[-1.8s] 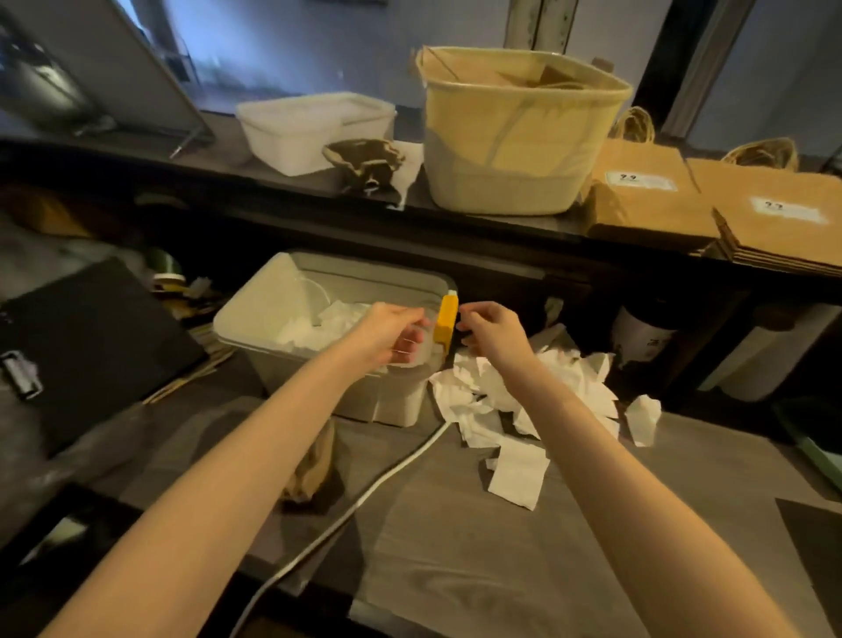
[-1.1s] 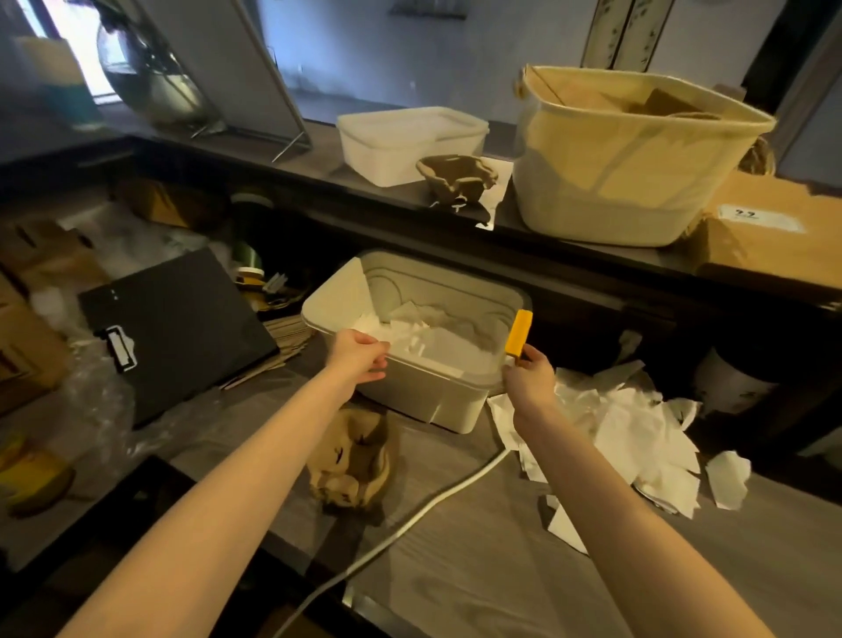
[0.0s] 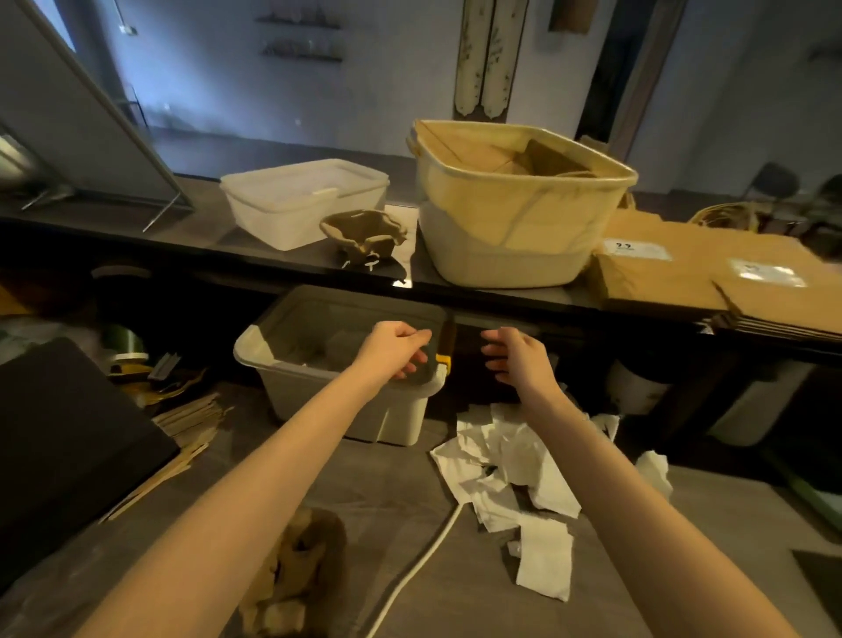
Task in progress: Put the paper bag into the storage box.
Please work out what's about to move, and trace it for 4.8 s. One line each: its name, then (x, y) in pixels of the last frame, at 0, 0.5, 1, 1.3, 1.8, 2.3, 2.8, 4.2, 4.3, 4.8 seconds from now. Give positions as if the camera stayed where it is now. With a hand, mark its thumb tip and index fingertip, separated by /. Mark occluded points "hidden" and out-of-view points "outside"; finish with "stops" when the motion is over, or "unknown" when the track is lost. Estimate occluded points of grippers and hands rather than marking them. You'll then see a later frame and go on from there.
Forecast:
large brown paper bag with folded bottom: (480, 151) (480, 151) (480, 151) (480, 151) (480, 151) (480, 151) (480, 151) (480, 151) (480, 151) (522, 140)
small brown paper bag with label: (645, 260) (645, 260) (648, 254) (660, 251) (706, 251) (710, 209) (694, 224) hidden hidden hidden
left hand: (428, 328)/(428, 340) (618, 265)/(618, 277) (660, 254)/(642, 250) (662, 248)/(647, 244) (680, 234)/(674, 211) (694, 177)/(697, 152) (653, 235)/(648, 197) (520, 92)/(538, 109) (505, 95)/(520, 108) (487, 87)/(485, 72)
right hand: (501, 330)/(482, 332) (704, 269)/(683, 270) (711, 258)/(710, 260) (727, 255)/(743, 239) (770, 256)/(799, 230) (738, 174)/(744, 137) (745, 235)/(767, 228) (549, 170)/(550, 179) (553, 161)/(552, 168) (648, 86)/(621, 114)

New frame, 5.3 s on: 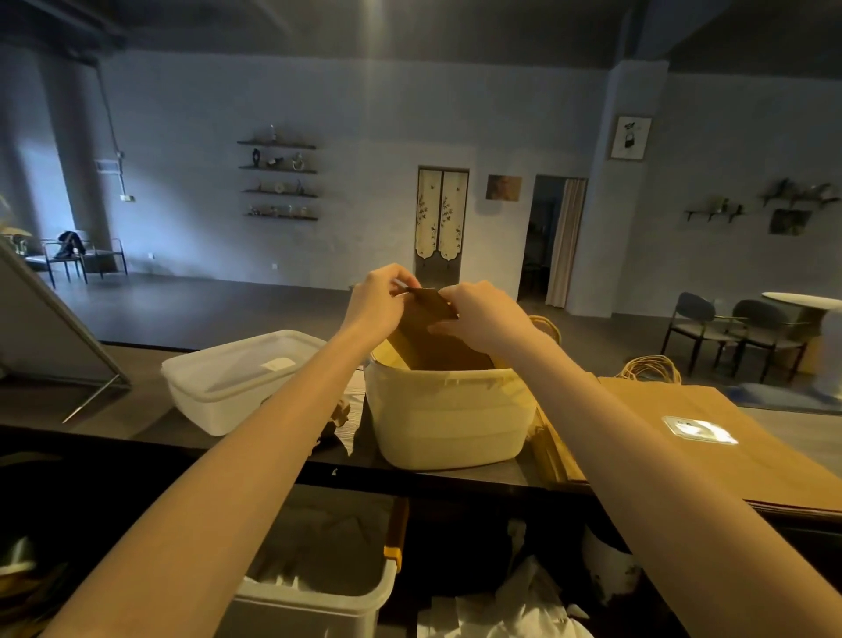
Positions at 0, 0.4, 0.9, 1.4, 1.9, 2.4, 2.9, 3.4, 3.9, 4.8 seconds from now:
large brown paper bag with folded bottom: (428, 335) (393, 331) (380, 325) stops
small brown paper bag with label: (559, 447) (559, 447) (559, 447) (559, 447) (588, 424) (604, 418) (669, 388) (643, 364) (623, 310) (493, 334)
left hand: (407, 284)/(416, 282) (373, 271)/(374, 269) (389, 252)/(400, 252) (565, 342)/(570, 352) (575, 428)/(564, 417) (582, 424)/(562, 409) (611, 351)/(604, 327) (573, 290)/(609, 281) (556, 268)/(568, 239) (485, 290)/(500, 305)
right hand: (428, 313)/(431, 299) (396, 327)/(398, 312) (395, 347)/(395, 337) (604, 351)/(591, 351) (629, 434)/(635, 434) (657, 418)/(669, 393) (709, 389)/(767, 362) (681, 311)/(676, 280) (669, 275)/(652, 299) (498, 319)/(507, 322)

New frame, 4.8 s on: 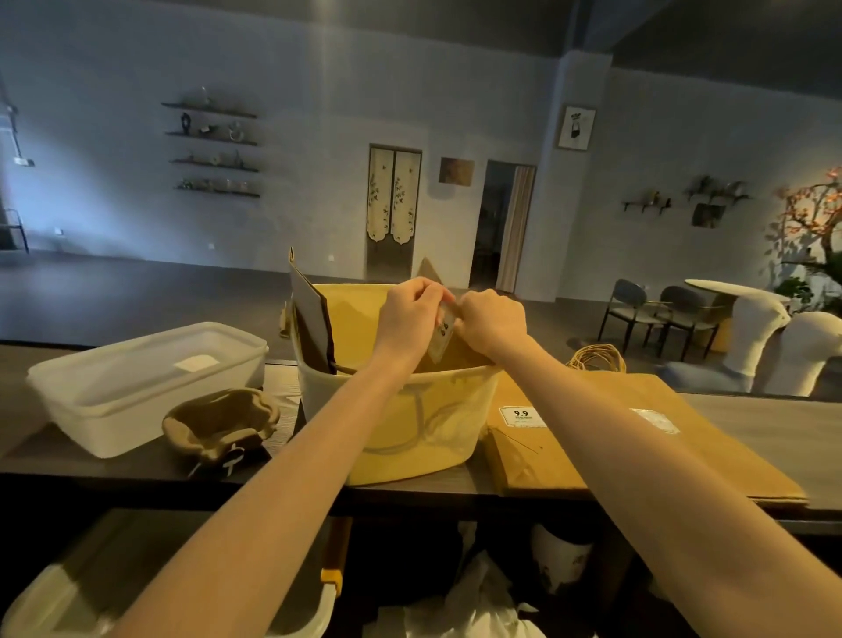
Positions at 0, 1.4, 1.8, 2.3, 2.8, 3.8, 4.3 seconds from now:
small brown paper bag with label: (529, 434) (529, 434) (543, 431) (590, 419) (604, 363) (471, 282) (423, 313)
left hand: (435, 280)/(452, 297) (515, 415)/(528, 421) (516, 428)/(505, 421) (556, 416)/(544, 395) (550, 309)/(566, 288) (428, 270)/(432, 276) (405, 279)/(420, 290)
right hand: (450, 311)/(459, 314) (573, 434)/(590, 439) (573, 425)/(592, 421) (642, 422)/(661, 390) (648, 329)/(650, 270) (516, 253)/(506, 269) (444, 282)/(451, 289)

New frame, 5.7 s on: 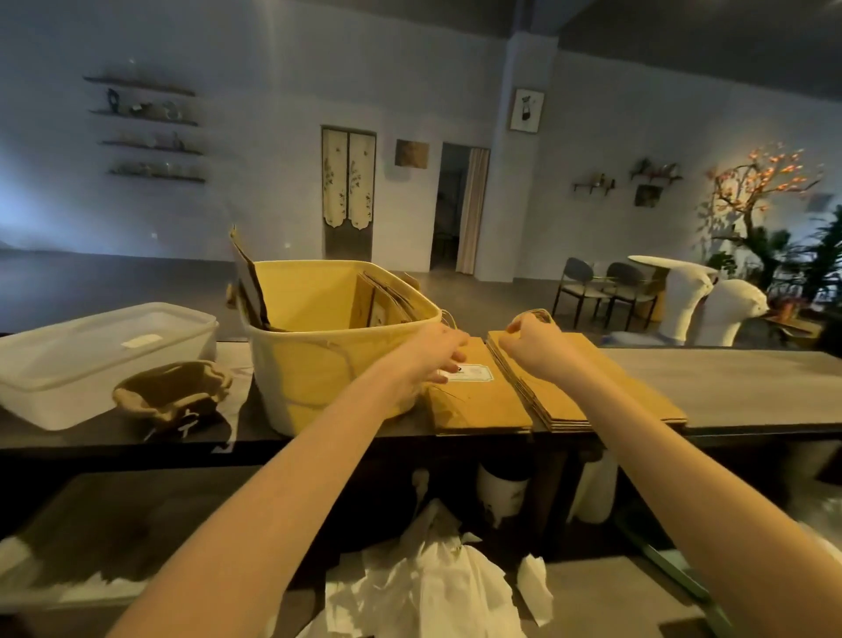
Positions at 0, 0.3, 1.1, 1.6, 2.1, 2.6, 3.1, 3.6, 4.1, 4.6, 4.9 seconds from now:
small brown paper bag with label: (474, 388) (472, 382) (487, 372) (511, 324) (464, 312) (398, 248) (353, 276) (352, 304) (383, 307) stops
left hand: (468, 336)/(466, 341) (475, 381)/(457, 373) (468, 369)/(464, 359) (484, 287)/(486, 268) (404, 227)/(413, 216) (348, 221)/(360, 233) (333, 247)/(352, 263) (337, 254)/(353, 269) (390, 266)/(407, 277) (466, 371)/(462, 372) (463, 381)/(444, 377)
right hand: (500, 333)/(511, 333) (494, 387)/(513, 383) (543, 375)/(551, 352) (518, 306)/(524, 255) (489, 256)/(493, 238) (427, 220)/(428, 242) (374, 255)/(384, 261) (381, 301)/(387, 296) (445, 256)/(454, 275) (513, 372)/(516, 383) (500, 385)/(510, 392)

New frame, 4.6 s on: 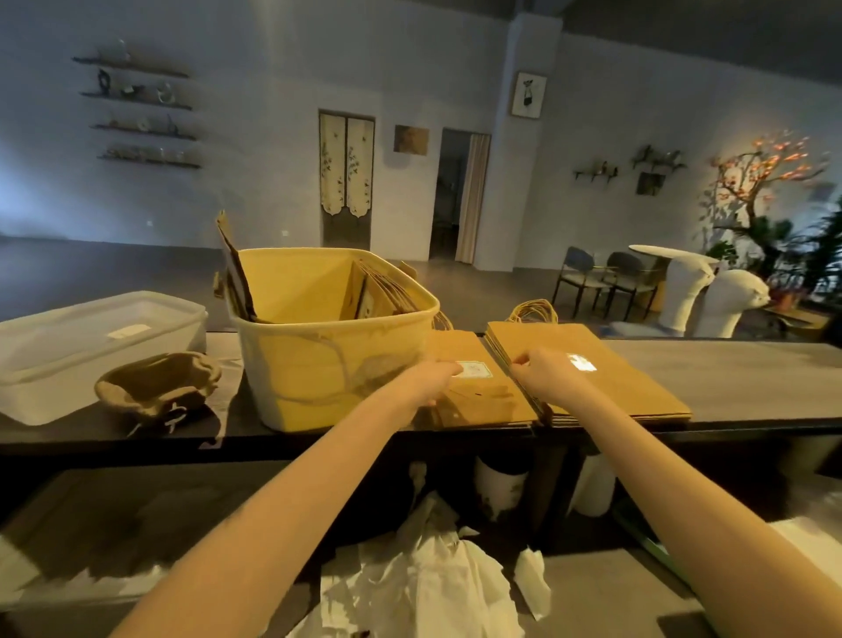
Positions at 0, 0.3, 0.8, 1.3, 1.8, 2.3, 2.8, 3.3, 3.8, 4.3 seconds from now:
small brown paper bag with label: (474, 381) (470, 380) (473, 379) (494, 378) (503, 337) (471, 343) (406, 229) (348, 237) (330, 293) (368, 297)
left hand: (464, 363)/(459, 364) (460, 374)/(441, 369) (452, 383)/(433, 367) (470, 346)/(476, 344) (468, 277)/(480, 278) (417, 247)/(423, 236) (342, 203)/(354, 210) (326, 225)/(337, 231) (325, 235)/(337, 240) (383, 243)/(401, 259)
right hand: (512, 364)/(515, 376) (498, 377)/(508, 384) (509, 380)/(524, 384) (519, 376)/(523, 384) (500, 300)/(494, 248) (489, 302)/(478, 286) (434, 220)/(443, 228) (384, 237)/(391, 226) (357, 315)/(364, 298) (417, 280)/(427, 269)

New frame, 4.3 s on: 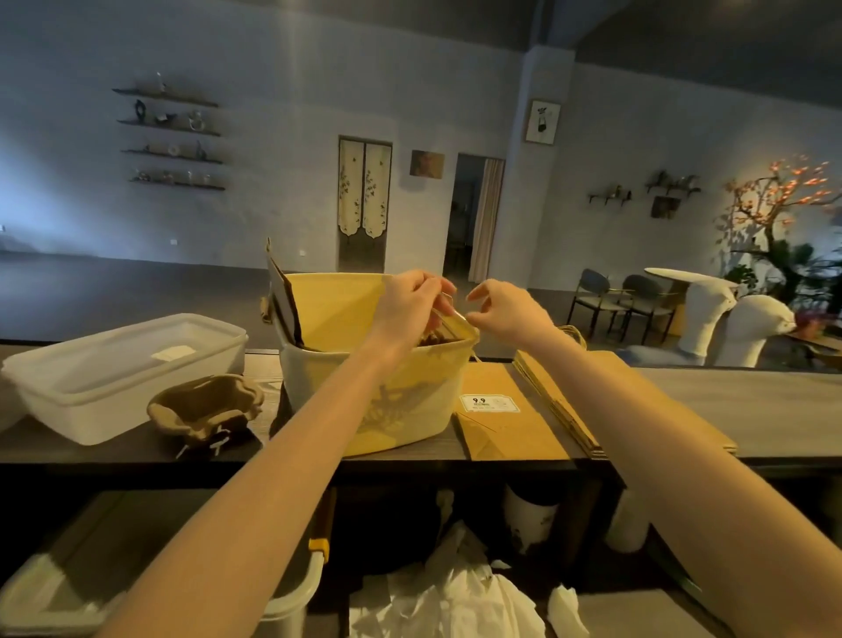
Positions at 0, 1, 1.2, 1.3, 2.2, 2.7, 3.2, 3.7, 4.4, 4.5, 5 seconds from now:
small brown paper bag with label: (503, 414) (507, 414) (519, 408) (527, 390) (470, 286) (410, 274) (393, 334) (416, 331) (399, 316) stops
left hand: (433, 274)/(449, 289) (493, 416)/(477, 405) (496, 399)/(484, 366) (511, 368)/(497, 332) (417, 234)/(430, 230) (396, 273)/(410, 292) (390, 281)/(402, 298) (410, 281)/(421, 298) (596, 381)/(596, 386) (595, 386)/(589, 386) (598, 400)/(585, 400)
right hand: (459, 308)/(468, 297) (538, 431)/(559, 415) (547, 427)/(561, 409) (551, 416)/(566, 394) (501, 261)/(495, 273) (423, 257)/(426, 248) (390, 312)/(394, 301) (405, 313)/(414, 309) (682, 400)/(687, 386) (687, 411)/(695, 397) (681, 414)/(697, 416)

